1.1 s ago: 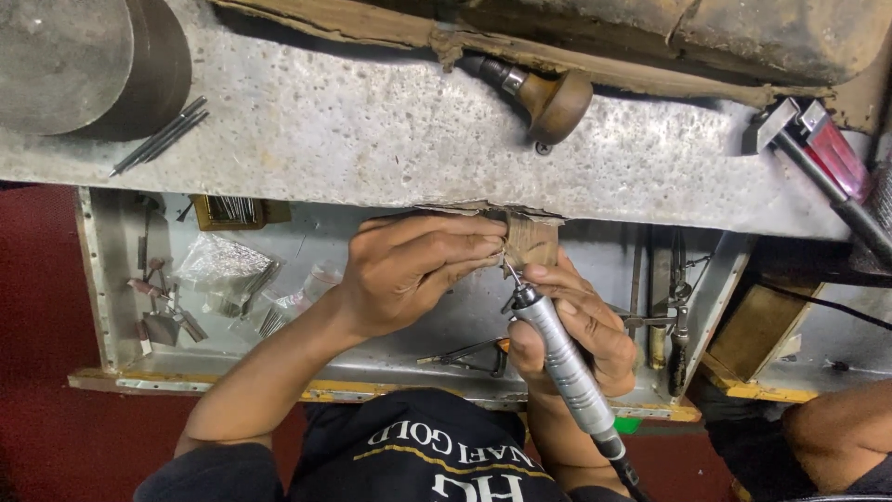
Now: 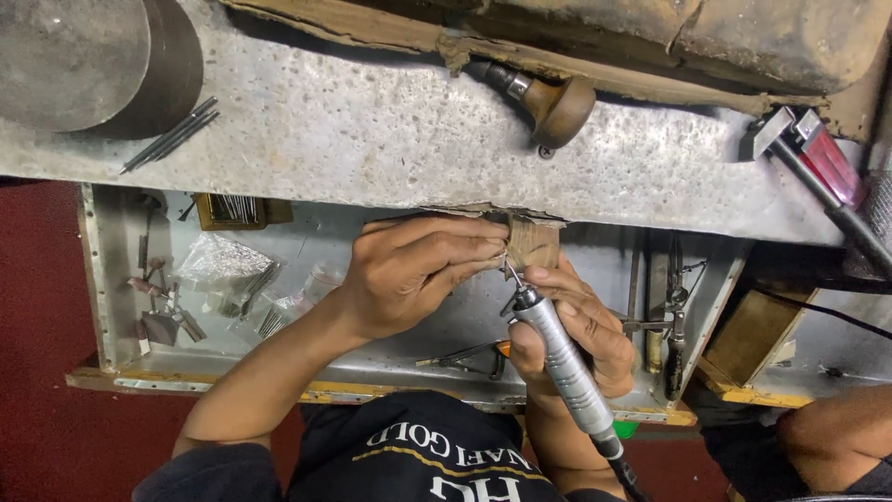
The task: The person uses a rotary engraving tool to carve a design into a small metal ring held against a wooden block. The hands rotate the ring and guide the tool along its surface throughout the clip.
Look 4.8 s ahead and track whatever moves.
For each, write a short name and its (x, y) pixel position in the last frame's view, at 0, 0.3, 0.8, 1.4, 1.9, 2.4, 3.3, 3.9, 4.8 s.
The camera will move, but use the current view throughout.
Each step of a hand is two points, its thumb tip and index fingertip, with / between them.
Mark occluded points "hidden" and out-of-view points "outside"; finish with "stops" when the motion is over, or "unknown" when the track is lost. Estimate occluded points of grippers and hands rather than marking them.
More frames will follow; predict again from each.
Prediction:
silver rotary engraving tool: (564, 365) (564, 366) (564, 367) (564, 367) (568, 364) (569, 366) (577, 368) (590, 368) (577, 369)
right hand: (510, 331)/(548, 307) (513, 330)/(550, 308) (513, 333)/(544, 306) (511, 334)/(547, 307) (518, 336)/(548, 305) (516, 337)/(546, 307) (535, 347)/(565, 315) (540, 352)/(563, 315) (522, 347)/(544, 310)

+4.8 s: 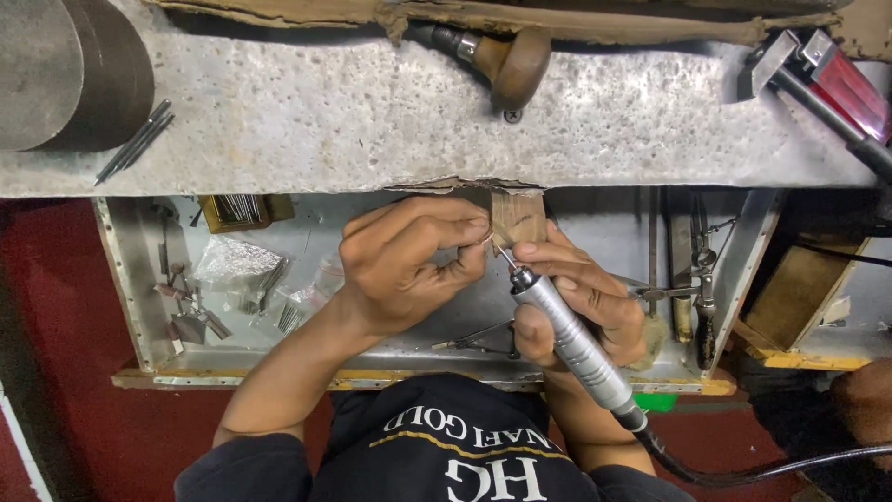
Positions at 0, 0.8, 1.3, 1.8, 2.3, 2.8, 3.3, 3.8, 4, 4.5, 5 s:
left hand: (484, 229)/(481, 235) (486, 229)/(481, 232) (480, 230)/(476, 233) (478, 225)/(478, 235) (474, 224)/(476, 237) (465, 227)/(464, 247) (463, 227)/(465, 247) (462, 226)/(464, 250) (465, 227)/(464, 250) (462, 226)/(475, 240) (489, 256)/(473, 243)

